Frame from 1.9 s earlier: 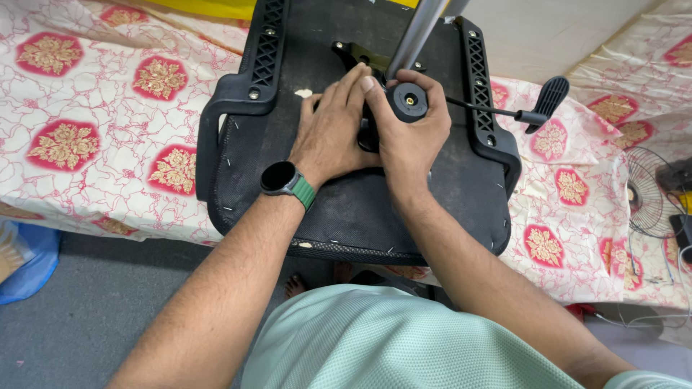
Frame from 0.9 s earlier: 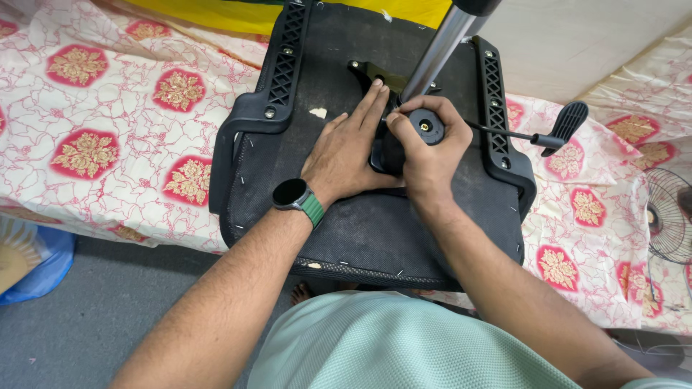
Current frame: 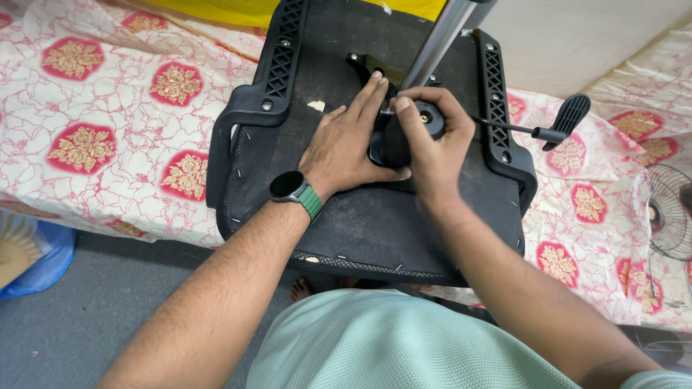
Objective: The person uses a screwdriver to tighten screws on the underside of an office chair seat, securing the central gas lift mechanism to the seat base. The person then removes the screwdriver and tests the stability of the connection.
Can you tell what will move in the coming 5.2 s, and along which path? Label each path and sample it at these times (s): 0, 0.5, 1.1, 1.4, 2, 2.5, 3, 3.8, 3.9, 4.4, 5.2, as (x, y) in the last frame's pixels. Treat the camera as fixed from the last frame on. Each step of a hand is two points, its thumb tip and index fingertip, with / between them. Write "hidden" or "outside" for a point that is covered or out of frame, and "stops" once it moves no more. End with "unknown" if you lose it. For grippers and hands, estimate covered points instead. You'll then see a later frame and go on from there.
left hand: (406, 181)/(380, 78) (407, 181)/(381, 80) (406, 182)/(380, 81) (411, 189)/(384, 84) (411, 186)/(380, 83) (411, 186)/(382, 83) (410, 187)/(380, 82) (410, 190)/(380, 83) (409, 190)/(379, 83) (411, 189)/(379, 82) (381, 183)/(370, 77)
right hand: (392, 118)/(399, 107) (394, 116)/(397, 107) (398, 112)/(402, 105) (401, 131)/(395, 121) (410, 159)/(400, 101) (424, 162)/(406, 100) (402, 146)/(426, 97) (409, 160)/(399, 114) (397, 142)/(408, 101) (395, 158)/(421, 103) (384, 164)/(424, 108)

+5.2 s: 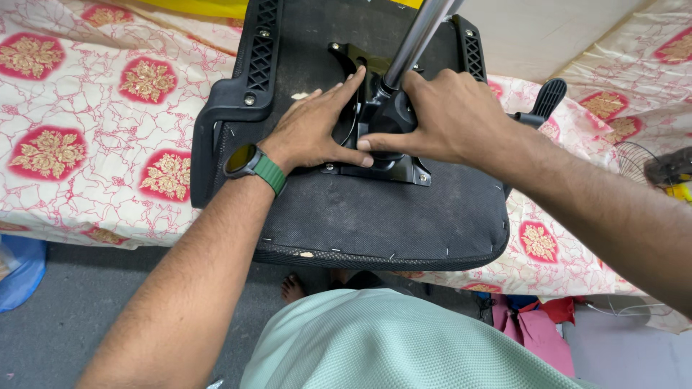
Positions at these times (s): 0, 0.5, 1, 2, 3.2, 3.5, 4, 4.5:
black round tilt tension knob: (391, 121) (393, 124) (390, 126) (392, 120) (404, 122) (408, 115) stops
left hand: (372, 173)/(359, 67) (357, 162)/(353, 69) (360, 159)/(352, 71) (376, 170)/(349, 78) (380, 176)/(352, 86) stops
right hand: (376, 153)/(413, 97) (401, 158)/(380, 106) (403, 158)/(376, 99) (373, 130)/(383, 95) (378, 133)/(378, 117) (377, 99)/(391, 97) (379, 99)/(386, 99) (377, 102)/(386, 102)

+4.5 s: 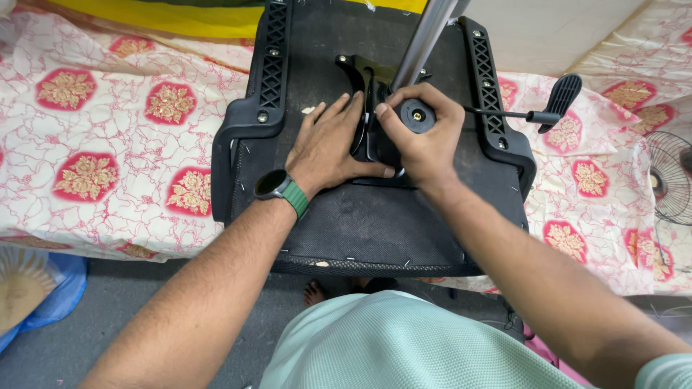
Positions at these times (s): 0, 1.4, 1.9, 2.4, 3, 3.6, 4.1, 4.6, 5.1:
right hand: (381, 110)/(391, 109) (377, 130)/(381, 122) (381, 111)/(387, 113) (388, 99)/(388, 109) (385, 106)/(393, 107) (384, 107)/(394, 106) (385, 110)/(390, 106) (386, 114)/(388, 105) (396, 102)/(394, 102)

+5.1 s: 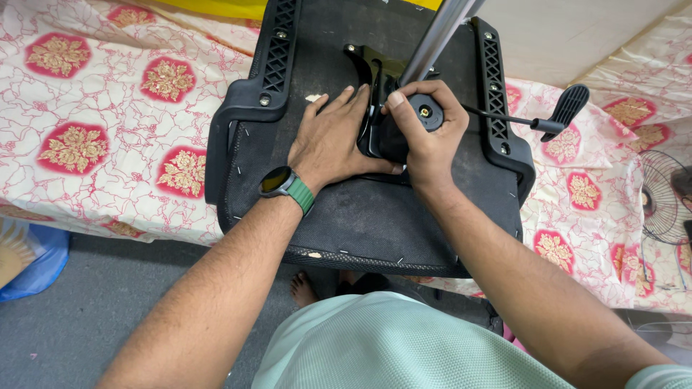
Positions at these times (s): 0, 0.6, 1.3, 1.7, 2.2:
black round tilt tension knob: (413, 122) (413, 130) (420, 114) stops
left hand: (399, 181)/(366, 88) (403, 178)/(373, 75) (449, 114)/(430, 101) (451, 114)/(440, 111) (448, 114)/(438, 112)
right hand: (401, 98)/(399, 98) (469, 122)/(443, 128) (472, 120)/(447, 128) (466, 113)/(444, 122) (467, 115)/(446, 125)

